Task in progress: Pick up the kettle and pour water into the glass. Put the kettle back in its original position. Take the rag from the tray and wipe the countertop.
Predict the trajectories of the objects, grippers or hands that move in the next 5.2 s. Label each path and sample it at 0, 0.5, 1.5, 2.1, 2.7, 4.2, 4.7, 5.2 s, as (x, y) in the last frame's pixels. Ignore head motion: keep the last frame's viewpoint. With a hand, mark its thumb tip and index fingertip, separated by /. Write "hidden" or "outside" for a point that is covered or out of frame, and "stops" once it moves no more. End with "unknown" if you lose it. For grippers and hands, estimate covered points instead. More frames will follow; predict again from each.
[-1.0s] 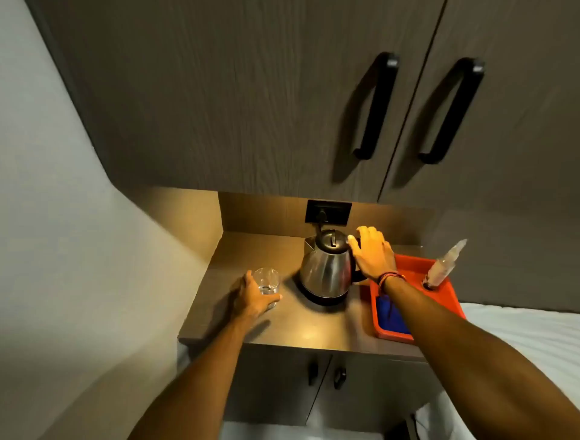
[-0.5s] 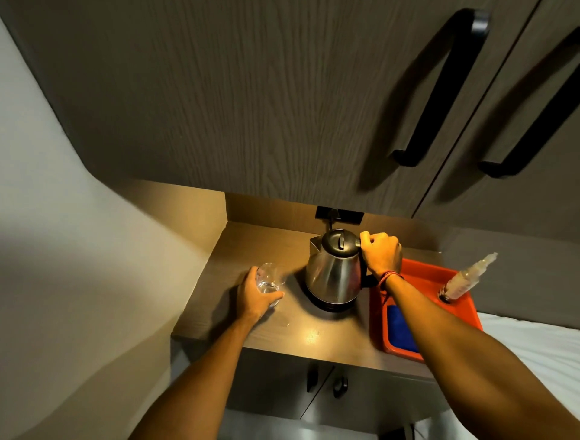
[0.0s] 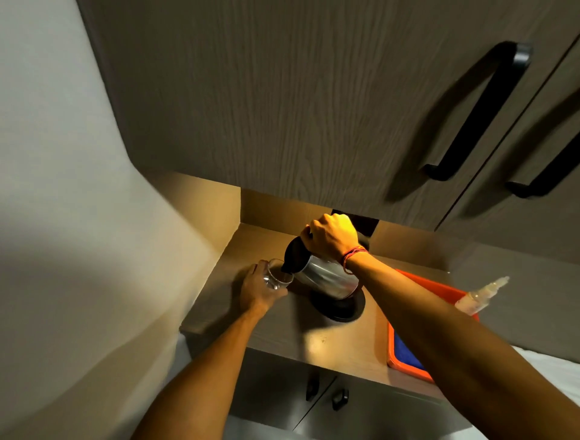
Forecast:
stainless steel electric kettle: (324, 269) (313, 265) (330, 268) (343, 279) stops
blue rag: (407, 351) (407, 351) (407, 351) (407, 351) (407, 351) (301, 329) (290, 335) (291, 327)
left hand: (289, 288)/(274, 268) (281, 291)/(267, 265) (289, 288)/(273, 262) (298, 289)/(279, 266) (378, 279)/(374, 260) (292, 321)/(286, 318) (286, 294)/(265, 272) (292, 280)/(271, 263)
right hand: (309, 228)/(324, 241) (293, 239)/(302, 245) (330, 226)/(342, 242) (388, 250)/(386, 267) (429, 306)/(425, 310) (309, 324)/(318, 318) (275, 337)/(283, 313) (276, 327)/(285, 305)

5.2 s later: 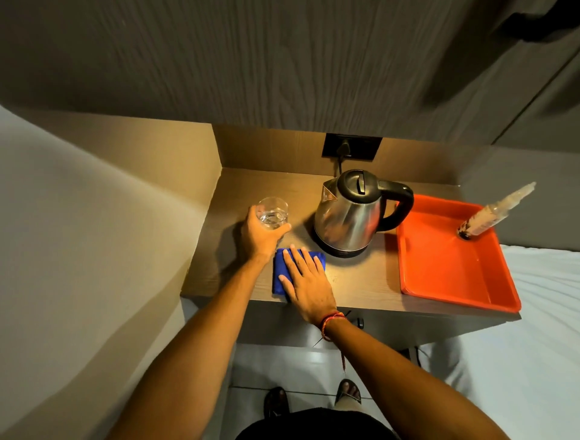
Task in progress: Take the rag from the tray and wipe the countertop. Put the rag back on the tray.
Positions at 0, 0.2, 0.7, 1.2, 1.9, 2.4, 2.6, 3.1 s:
clear drinking glass: (273, 215) (246, 218) (201, 222) (249, 221) (285, 229) stops
blue rag: (297, 272) (286, 244) (245, 237) (284, 266) (323, 279) (369, 261) (425, 247) (434, 271)
left hand: (291, 225)/(264, 209) (265, 226)/(235, 210) (224, 230)/(188, 213) (268, 234)/(242, 212) (301, 244)/(264, 224) (372, 252)/(360, 252) (422, 237)/(410, 239) (413, 261)/(411, 245)
right hand: (282, 276)/(288, 252) (277, 246)/(284, 226) (227, 243)/(229, 222) (269, 280)/(272, 248) (337, 274)/(340, 262) (372, 249)/(361, 260) (427, 232)/(413, 238) (446, 274)/(449, 259)

